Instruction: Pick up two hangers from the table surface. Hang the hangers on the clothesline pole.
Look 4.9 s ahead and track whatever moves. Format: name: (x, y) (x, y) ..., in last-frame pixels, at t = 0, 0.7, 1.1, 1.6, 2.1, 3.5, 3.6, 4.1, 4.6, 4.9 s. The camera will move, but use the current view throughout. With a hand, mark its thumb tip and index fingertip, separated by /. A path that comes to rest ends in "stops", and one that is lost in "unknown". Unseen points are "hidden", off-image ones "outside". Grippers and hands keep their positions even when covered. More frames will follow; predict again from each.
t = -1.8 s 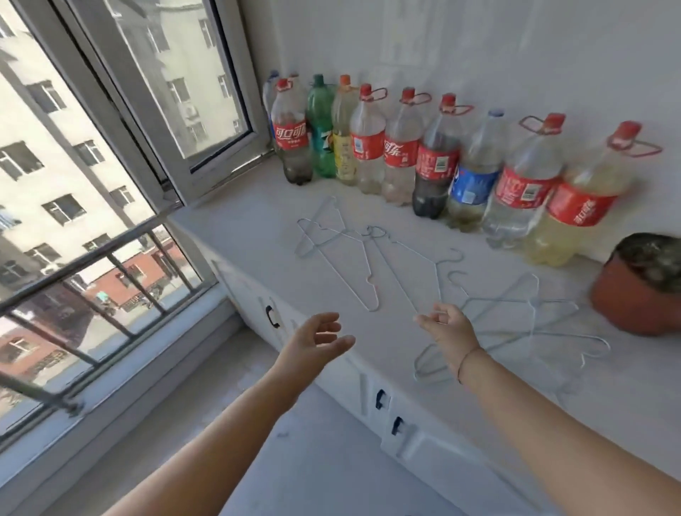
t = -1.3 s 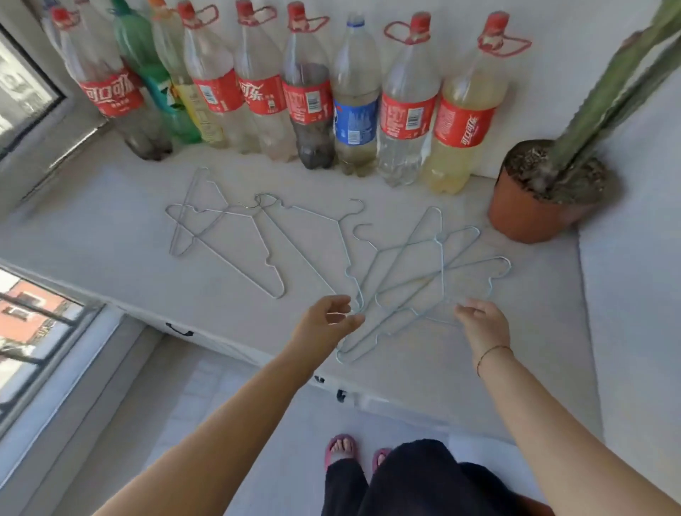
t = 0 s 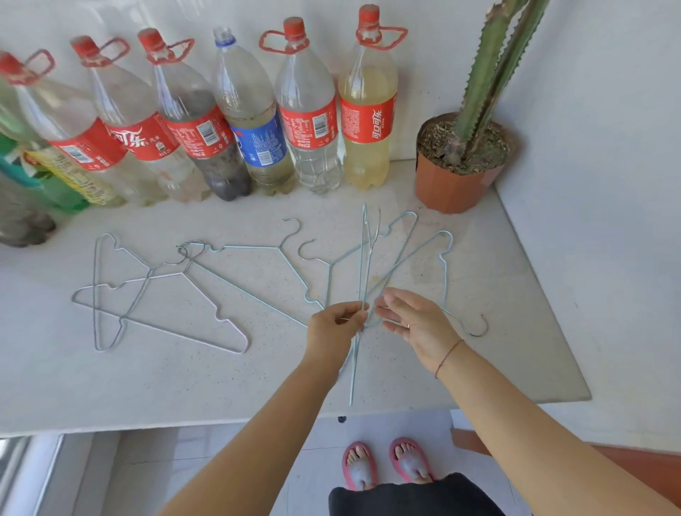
light blue wire hanger: (361, 296) (344, 302) (346, 302) (355, 297) (315, 298) hidden hidden hidden hidden hidden
light blue wire hanger: (417, 279) (411, 287) (409, 292) (420, 289) (396, 292) hidden hidden hidden hidden hidden
left hand: (363, 312)/(365, 305) (345, 317)/(349, 311) (348, 319)/(351, 312) (356, 304)/(359, 297) (314, 302)/(317, 292) unknown
right hand: (387, 298)/(380, 295) (422, 301)/(418, 326) (425, 313)/(425, 325) (434, 293)/(432, 282) (378, 255)/(368, 263) unknown

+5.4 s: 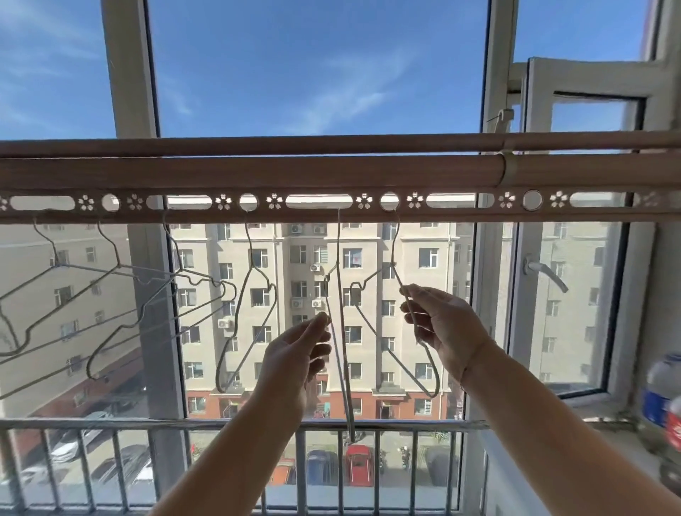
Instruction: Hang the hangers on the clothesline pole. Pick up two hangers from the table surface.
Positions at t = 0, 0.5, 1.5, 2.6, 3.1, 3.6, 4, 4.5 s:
light blue wire hanger: (395, 325) (403, 311) stops
left hand: (328, 318)/(331, 323) (383, 473)/(379, 455) outside outside outside outside outside outside
right hand: (407, 287)/(398, 292) (487, 391)/(499, 383) unknown

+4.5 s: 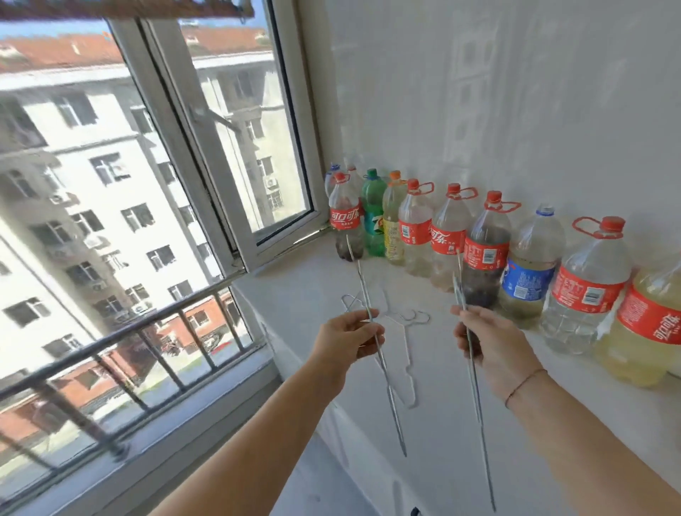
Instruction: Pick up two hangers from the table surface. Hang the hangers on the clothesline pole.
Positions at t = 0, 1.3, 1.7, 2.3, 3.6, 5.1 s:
light blue wire hanger: (379, 349) (1, 189) outside (6, 166) stops
light blue wire hanger: (473, 378) (110, 167) (109, 168) (123, 169) (102, 154) (102, 154)
left hand: (377, 328)/(381, 317) outside outside outside (308, 365)/(307, 363) (359, 321)/(361, 322)
right hand: (456, 310)/(447, 313) (44, 79)/(18, 84) (51, 87)/(26, 92) (78, 95)/(71, 112) (438, 363)/(442, 364) (406, 342)/(406, 344)

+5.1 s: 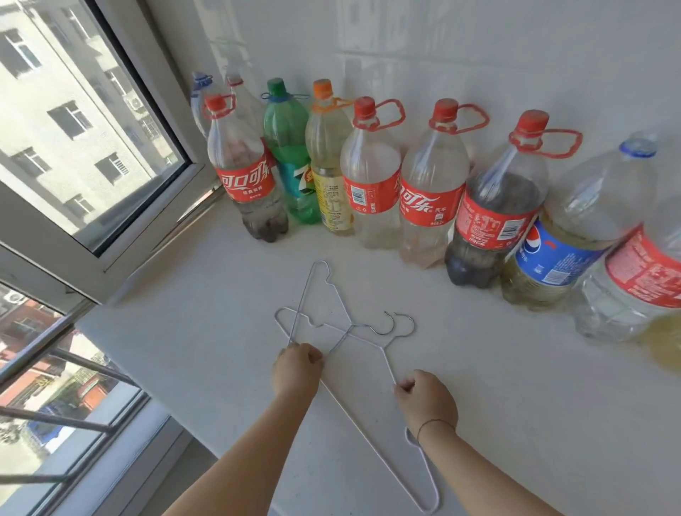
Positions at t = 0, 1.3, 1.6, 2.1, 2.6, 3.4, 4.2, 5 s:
pale pink wire hanger: (367, 394) outside hidden hidden hidden hidden hidden hidden
left hand: (317, 359)/(320, 356) outside unknown
right hand: (399, 382)/(401, 389) outside outside unknown

